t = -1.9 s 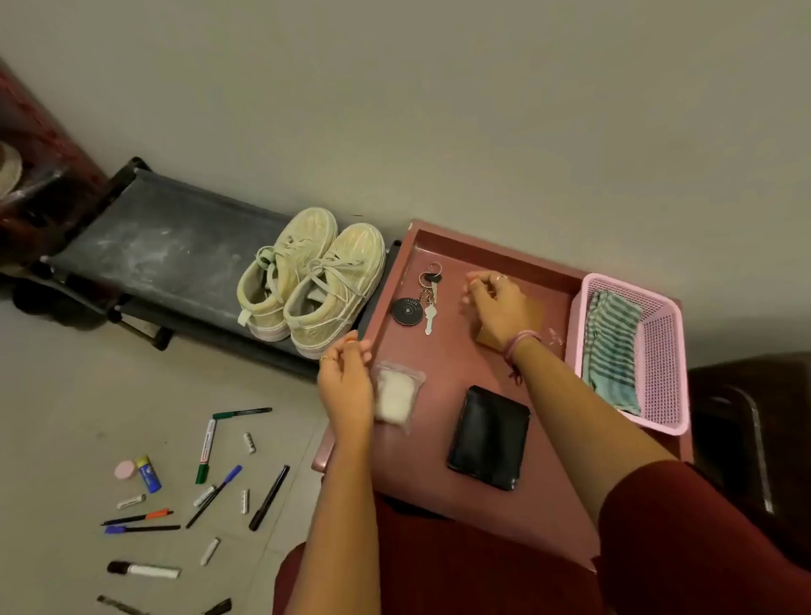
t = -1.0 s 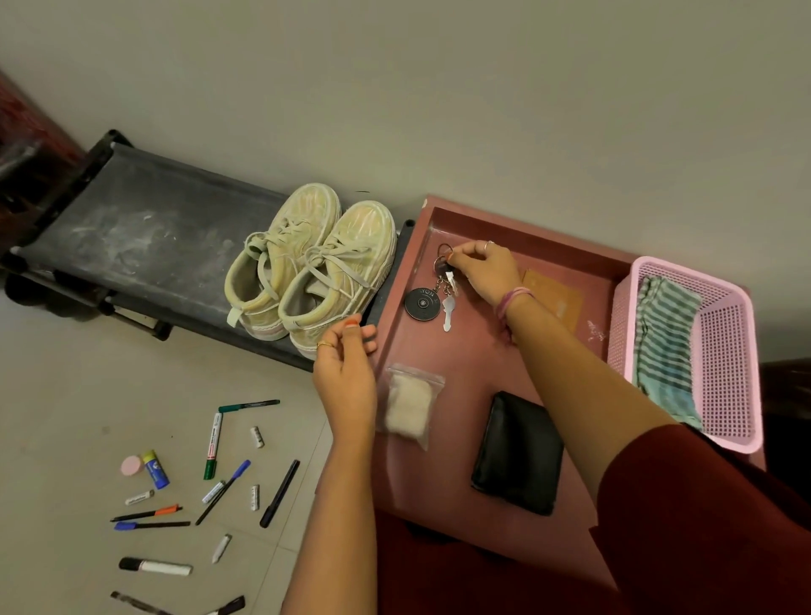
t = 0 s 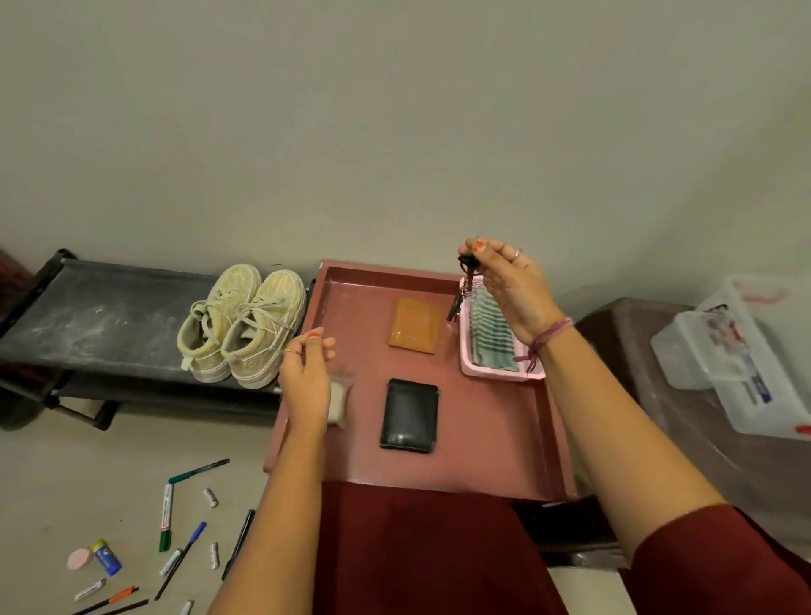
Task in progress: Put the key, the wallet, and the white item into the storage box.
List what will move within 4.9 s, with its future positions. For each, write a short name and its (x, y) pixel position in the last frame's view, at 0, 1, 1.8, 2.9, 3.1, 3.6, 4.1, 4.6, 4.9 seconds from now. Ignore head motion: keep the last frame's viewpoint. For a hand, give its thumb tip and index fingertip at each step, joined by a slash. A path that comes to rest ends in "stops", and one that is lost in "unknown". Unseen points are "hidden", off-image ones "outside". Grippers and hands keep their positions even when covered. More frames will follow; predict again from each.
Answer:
keys with round black fob: (463, 285) outside (757, 341) (689, 344) stops
left hand: (317, 337)/(329, 330) (708, 392)/(697, 352) (712, 372)/(690, 352) (727, 368)/(670, 339) (723, 370)/(667, 342) (606, 383)/(599, 370) (419, 393)/(421, 383) (400, 410)/(375, 404) (412, 408)/(381, 400)
right hand: (480, 249)/(474, 245) outside (795, 318)/(792, 308) (738, 328)/(736, 326) (747, 330)/(737, 330) (724, 346)/(723, 342) (545, 374)/(540, 368) (425, 359)/(423, 359) (414, 339)/(441, 344)

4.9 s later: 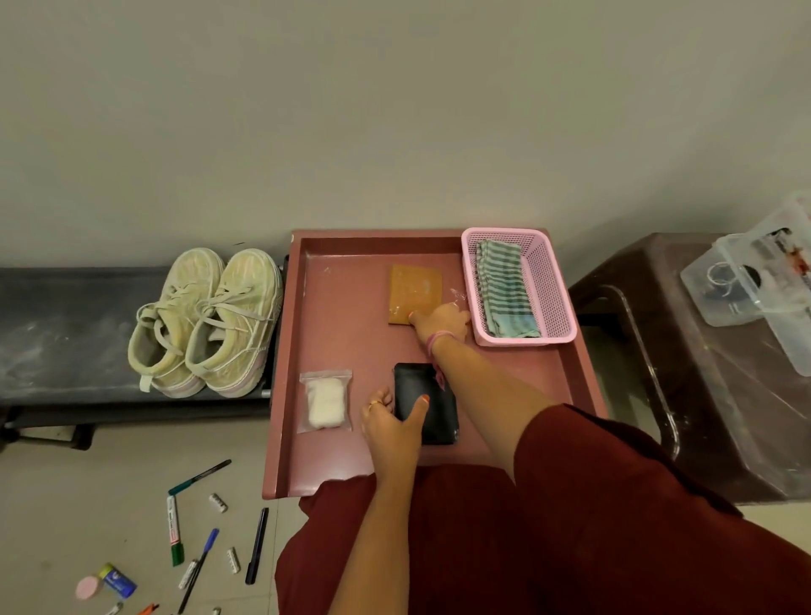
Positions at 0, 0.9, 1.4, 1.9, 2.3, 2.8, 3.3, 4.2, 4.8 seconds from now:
tan brown wallet: (416, 294) (486, 331) (570, 366) (701, 384) outside outside hidden hidden hidden
black wallet: (426, 403) (432, 405) (483, 397) (642, 402) (788, 402) outside outside outside outside
left hand: (424, 396)/(387, 389) (448, 404)/(415, 397) (462, 371)/(474, 370) (644, 372)/(604, 351) (797, 370)/(712, 326) outside outside outside (542, 369)/(514, 321)
right hand: (414, 313)/(446, 313) (505, 365)/(511, 353) (609, 401)/(608, 372) (733, 445)/(716, 406) outside outside outside outside (646, 327)/(640, 308)

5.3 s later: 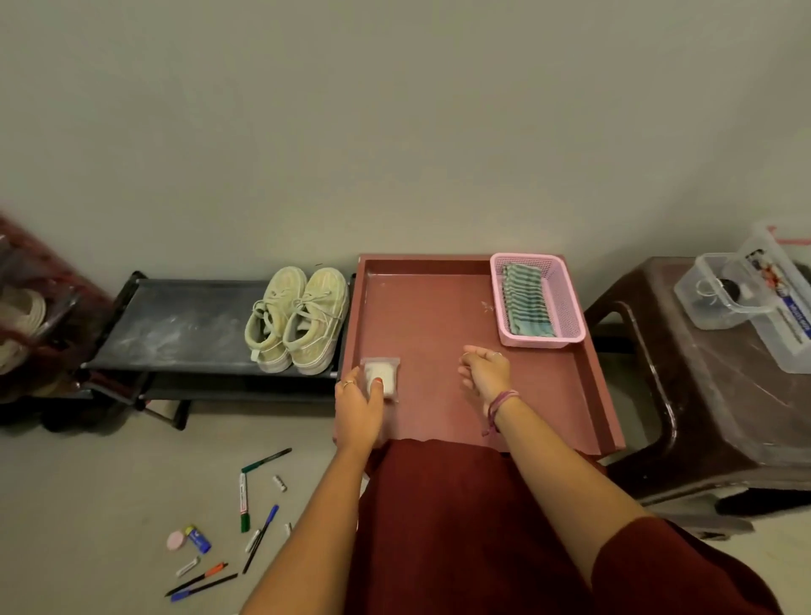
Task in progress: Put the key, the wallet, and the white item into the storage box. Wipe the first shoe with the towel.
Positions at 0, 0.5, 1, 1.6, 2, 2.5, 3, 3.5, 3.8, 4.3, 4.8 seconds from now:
white item in clear plastic bag: (381, 378) (379, 378) (385, 374) (492, 355) (680, 357) (807, 347) outside outside outside stops
left hand: (377, 381)/(358, 373) (385, 389)/(379, 405) (382, 372)/(384, 376) (504, 361)/(490, 348) (690, 337)/(691, 336) (791, 318)/(797, 318) outside outside outside outside (742, 335)/(728, 311)
right hand: (464, 360)/(460, 352) (394, 357)/(401, 346) (386, 365)/(389, 361) (525, 344)/(525, 339) (727, 325)/(702, 332) outside outside outside outside outside outside

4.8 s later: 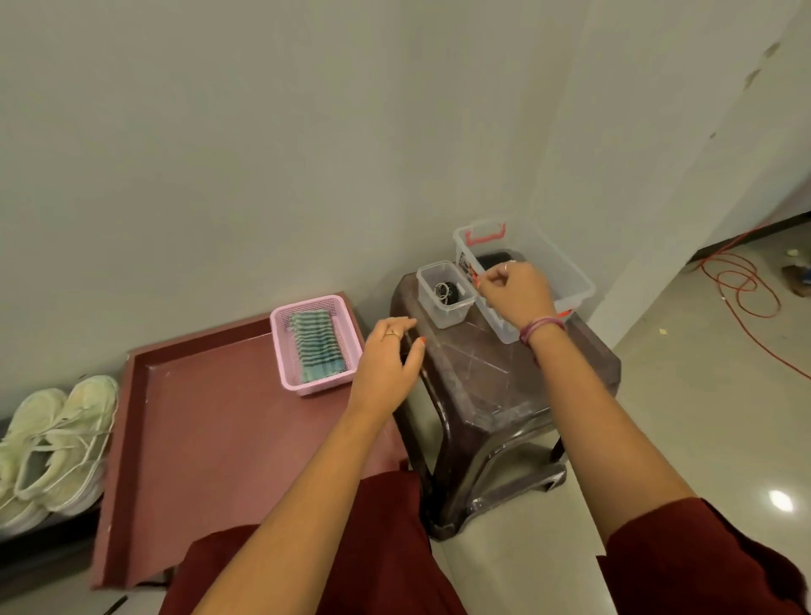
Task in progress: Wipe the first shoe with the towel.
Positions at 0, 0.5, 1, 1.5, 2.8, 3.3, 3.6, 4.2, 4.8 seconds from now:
green striped towel: (317, 344) (317, 344) (317, 344) (311, 343) (244, 424) (217, 479) (196, 475) (246, 449) (246, 444)
pale yellow sneaker: (70, 444) (70, 444) (70, 444) (70, 444) (70, 444) (70, 444) (70, 444) (89, 441) (72, 433)
left hand: (417, 339)/(410, 320) (258, 406)/(257, 390) (202, 446)/(204, 437) (214, 455)/(216, 449) (215, 445)/(209, 430) (185, 516)/(184, 504) (51, 529)/(44, 517) (17, 496)/(26, 476) outside/(3, 434)
right hand: (481, 283)/(478, 294) (351, 353)/(347, 353) (314, 363)/(325, 355) (292, 362)/(325, 349) (253, 408)/(247, 400) (217, 457)/(200, 450) (182, 460)/(189, 438) (231, 433)/(243, 419) (236, 431)/(243, 412)

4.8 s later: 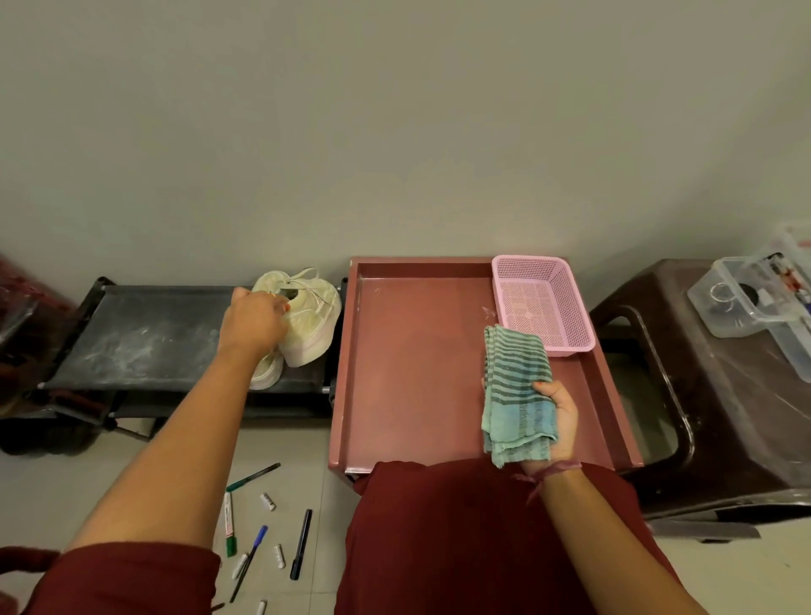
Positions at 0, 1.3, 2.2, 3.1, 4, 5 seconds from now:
green striped towel: (518, 394) (540, 423) (492, 378) (515, 386) (513, 396) (504, 392)
pale yellow sneaker: (304, 317) (473, 432) (459, 397) (480, 392) (459, 400) (466, 400)
left hand: (276, 302)/(282, 302) (483, 395)/(495, 415) (497, 475)/(445, 355) (514, 462)/(476, 366) (509, 461)/(485, 380) (487, 470)/(457, 382)
right hand: (531, 381)/(505, 359) (528, 483)/(526, 401) (495, 433)/(479, 346) (531, 440)/(505, 357) (506, 450)/(482, 395) (517, 430)/(485, 358)

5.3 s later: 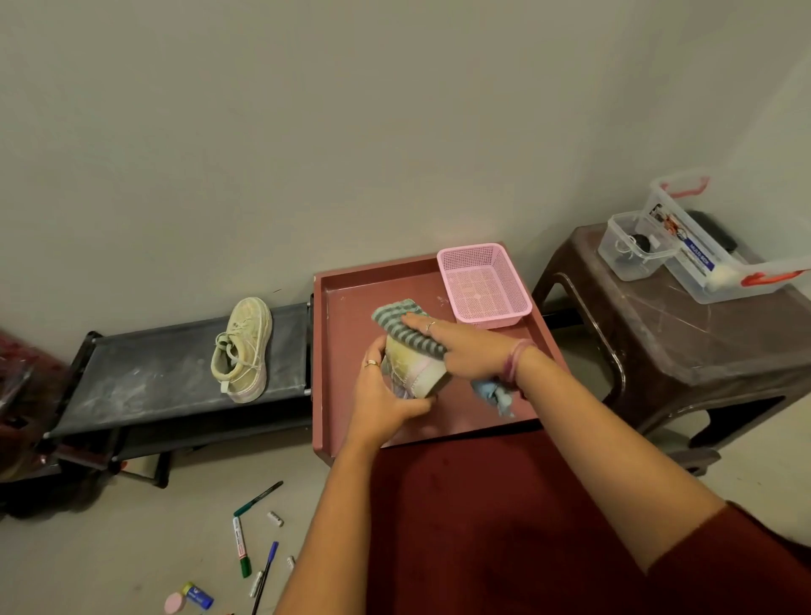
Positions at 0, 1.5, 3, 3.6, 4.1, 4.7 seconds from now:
green striped towel: (416, 332) (449, 319) (448, 350) (422, 338) (403, 332) (421, 330)
pale yellow sneaker: (413, 368) (433, 348) (415, 347) (402, 357) (398, 365) (408, 355)
left hand: (430, 406)/(399, 346) (447, 389)/(418, 320) (434, 383)/(396, 315) (429, 389)/(393, 322) stops
right hand: (445, 356)/(403, 315) (464, 370)/(447, 308) (463, 392)/(447, 336) (444, 383)/(418, 328) (427, 374)/(400, 322) (440, 359)/(415, 310)

